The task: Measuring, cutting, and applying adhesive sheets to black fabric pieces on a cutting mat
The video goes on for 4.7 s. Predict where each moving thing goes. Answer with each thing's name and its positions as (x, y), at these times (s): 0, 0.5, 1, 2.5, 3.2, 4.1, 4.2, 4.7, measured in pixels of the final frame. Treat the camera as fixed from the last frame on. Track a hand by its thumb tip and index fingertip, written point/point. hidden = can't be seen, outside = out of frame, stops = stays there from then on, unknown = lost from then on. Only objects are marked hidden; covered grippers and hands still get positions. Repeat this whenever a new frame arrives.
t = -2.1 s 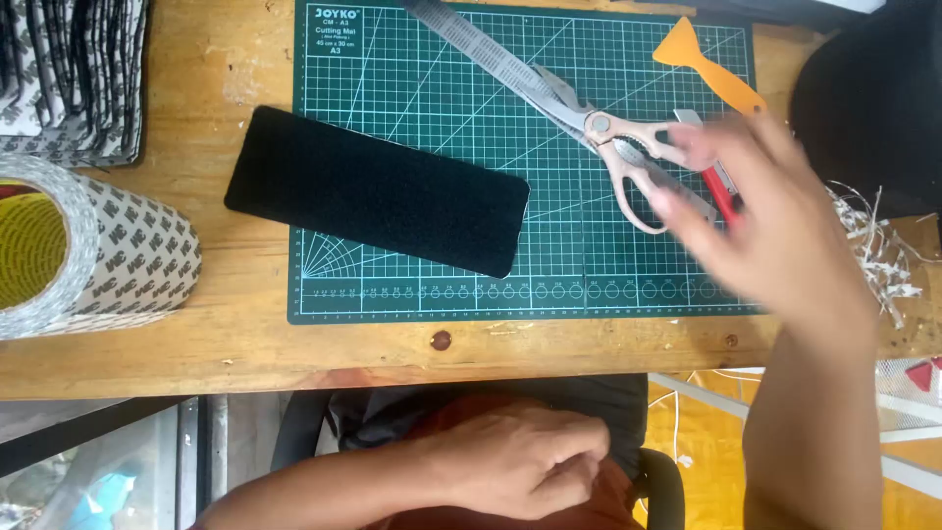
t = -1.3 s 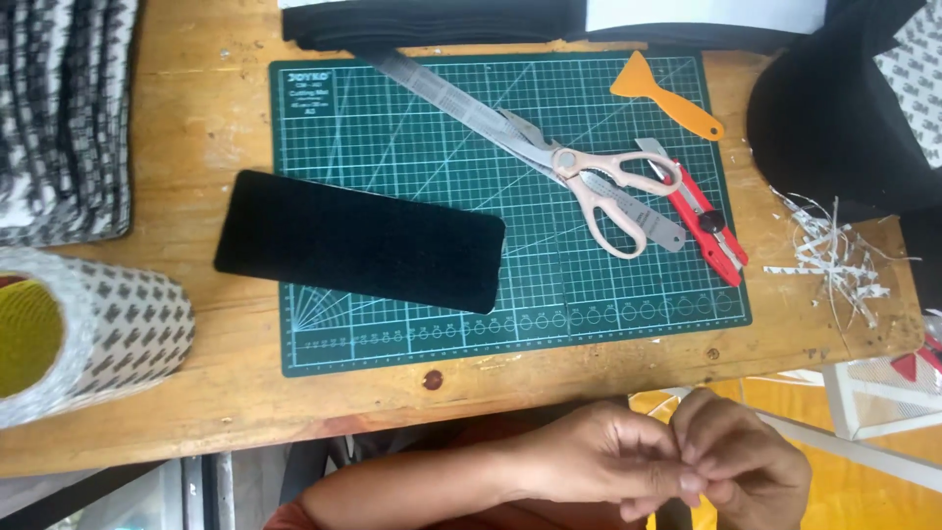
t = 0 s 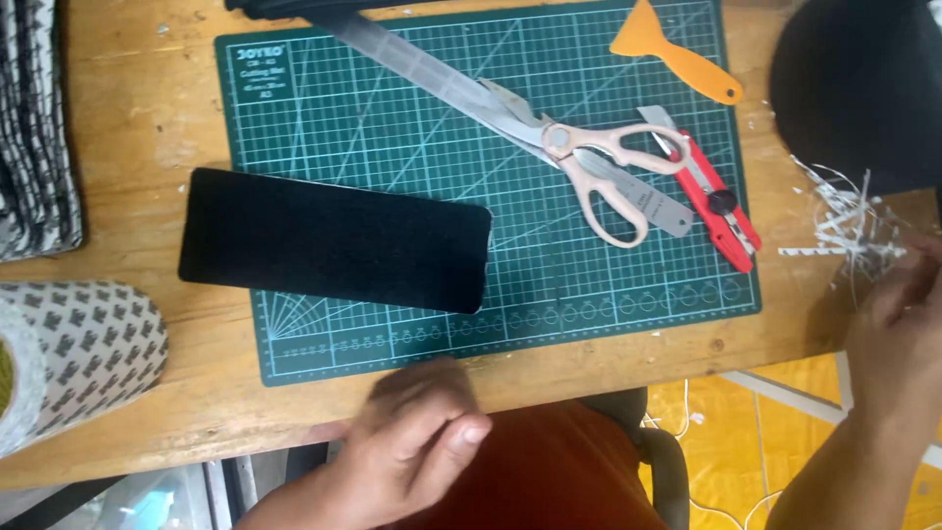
black rectangular fabric piece: (336, 240) (319, 243) (340, 248) (352, 228) (348, 219) (376, 228) (383, 231) (398, 238)
pale pink scissors: (561, 141) (561, 141) (561, 141) (561, 141) (551, 139) (587, 114) stops
left hand: (483, 423)/(467, 431) (391, 328)/(401, 269) (432, 273)/(440, 222) (443, 242)/(404, 156) (322, 171)/(314, 196) (382, 250)/(312, 155) (375, 242)/(320, 182) (345, 227)/(328, 221)

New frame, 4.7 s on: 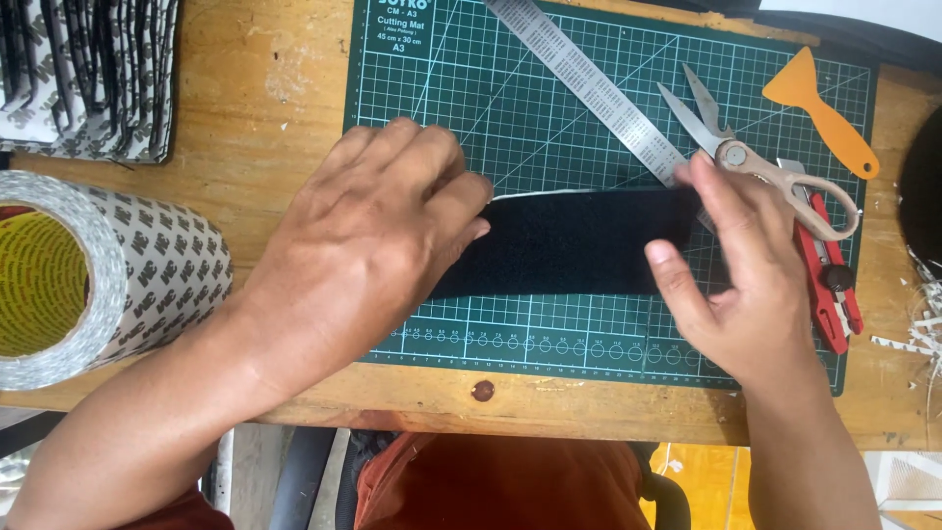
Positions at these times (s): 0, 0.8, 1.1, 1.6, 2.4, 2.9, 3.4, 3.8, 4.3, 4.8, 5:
black rectangular fabric piece: (527, 244) (505, 220) (507, 219) (522, 230) (522, 245) (519, 252) (519, 252) (559, 247) (571, 229) (565, 219) (565, 219)
steel ruler: (630, 127) (630, 127) (630, 127) (630, 127) (636, 166) (639, 161) (716, 204) (704, 273) (595, 289) stops
pale pink scissors: (733, 155) (733, 155) (733, 155) (748, 150) (776, 141) stops
left hand: (477, 220)/(461, 210) (526, 266)/(499, 157) (523, 264)/(530, 176) (532, 272)/(551, 188) (550, 302)/(571, 216) (554, 309)/(569, 225) (559, 316)/(577, 232) (595, 306)/(608, 208) (607, 269)/(602, 195) (599, 278)/(616, 176) (602, 277)/(617, 175)
right hand: (661, 241)/(703, 165) (615, 329)/(605, 285) (730, 225)/(742, 203) (751, 252)/(786, 221) (703, 268)/(738, 247) (722, 263)/(732, 246) (827, 363)/(832, 283) (750, 498)/(767, 423) (584, 493)/(608, 405) (572, 473)/(598, 390) (573, 471)/(598, 388)

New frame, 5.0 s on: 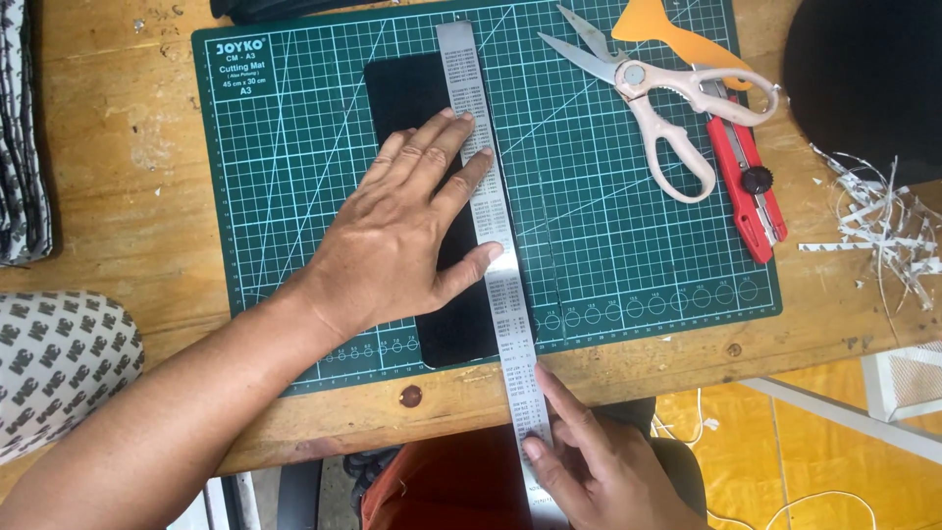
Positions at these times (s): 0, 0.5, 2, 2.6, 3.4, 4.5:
right hand: (531, 452)/(538, 364) (535, 454)/(544, 363) (535, 451)/(544, 365) (535, 449)/(544, 364) (534, 446)/(545, 364) (729, 220)/(772, 161)

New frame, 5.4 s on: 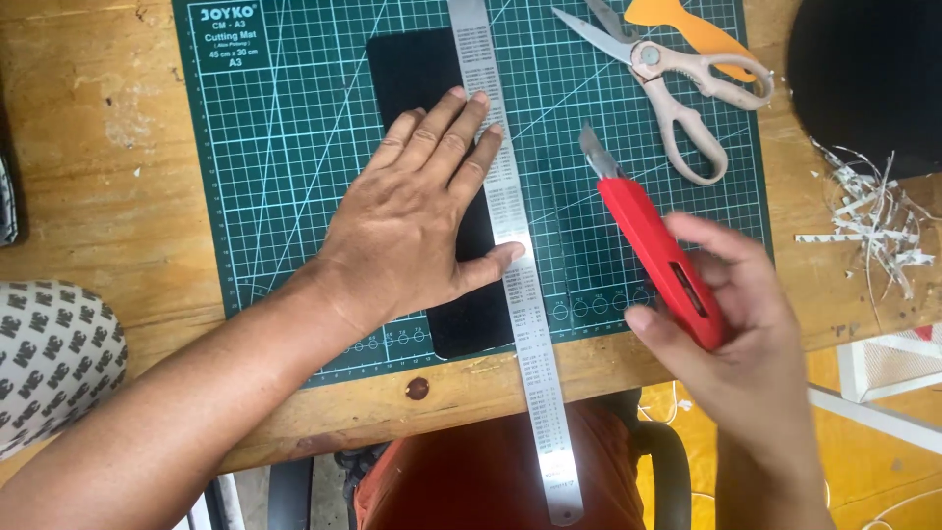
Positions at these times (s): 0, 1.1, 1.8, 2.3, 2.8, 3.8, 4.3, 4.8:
red utility knife: (652, 243) (607, 223) (733, 197) (739, 193) stops
right hand: (639, 312)/(682, 227) (627, 281)/(631, 207) (703, 252)/(737, 186) (685, 262)/(751, 211) (530, 419)/(554, 363) (526, 412)/(547, 365) stops

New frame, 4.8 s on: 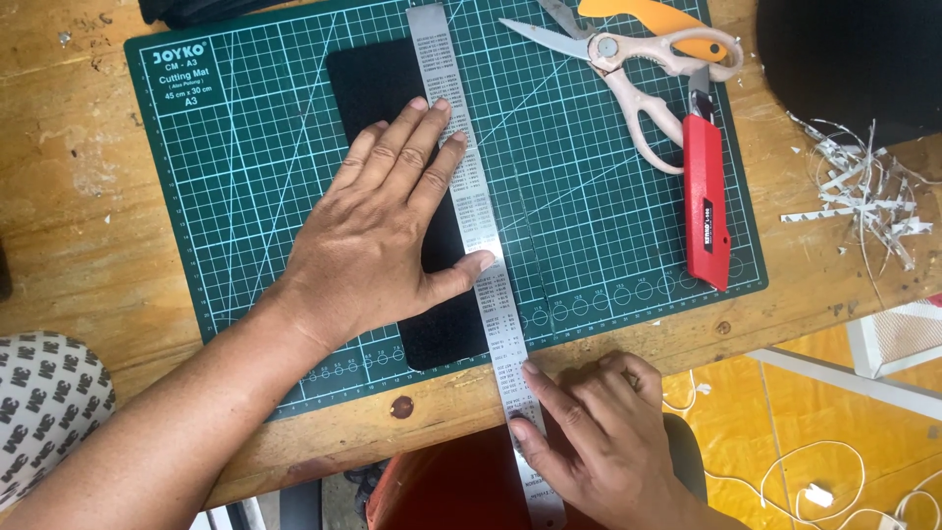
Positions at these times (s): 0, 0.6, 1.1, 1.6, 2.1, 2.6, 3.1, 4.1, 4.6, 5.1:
red utility knife: (705, 181) (705, 181) (705, 181) (710, 174) (556, 212) (505, 196) (500, 197) (497, 221) (512, 269) (523, 318)
right hand: (512, 420)/(527, 371) (514, 420)/(528, 370) (578, 374)/(597, 325) (692, 224)/(733, 155) (582, 267)/(583, 176) (519, 232)/(516, 148) (498, 229)/(509, 144) (496, 279)/(502, 186) (509, 331)/(518, 240) (521, 386)/(527, 298)

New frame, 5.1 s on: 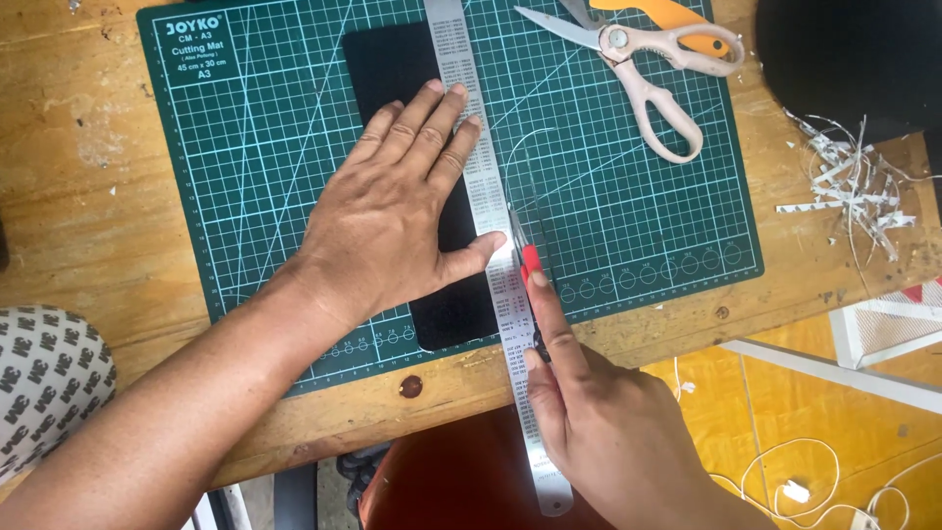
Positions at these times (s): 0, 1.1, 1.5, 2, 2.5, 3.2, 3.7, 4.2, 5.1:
black rectangular fabric piece: (437, 184) (437, 184) (437, 184) (437, 184) (437, 184) (437, 184) (437, 184) (437, 184) (410, 228)
steel ruler: (497, 241) (497, 241) (497, 241) (497, 241) (497, 241) (497, 241) (497, 241) (497, 241) (549, 131)
red utility knife: (536, 297) (617, 310) (585, 312) (644, 192) (639, 149) stops
thin white adhesive trimming: (511, 155) (511, 155) (506, 203) (471, 179) (481, 203) (506, 222) (573, 228) hidden hidden
left hand: (506, 241)/(476, 116) (506, 232)/(496, 118) (516, 231)/(521, 207) (477, 190)/(469, 179) (474, 203)/(491, 202) (496, 242)/(509, 211) (501, 256)/(535, 181) (474, 272)/(457, 179) (464, 260)/(419, 181)
right hand: (530, 367)/(538, 279) (621, 370)/(631, 285) (592, 374)/(596, 288) (640, 239)/(657, 211) (522, 271)/(538, 211) (504, 260)/(528, 225) (618, 221)/(620, 224) unknown

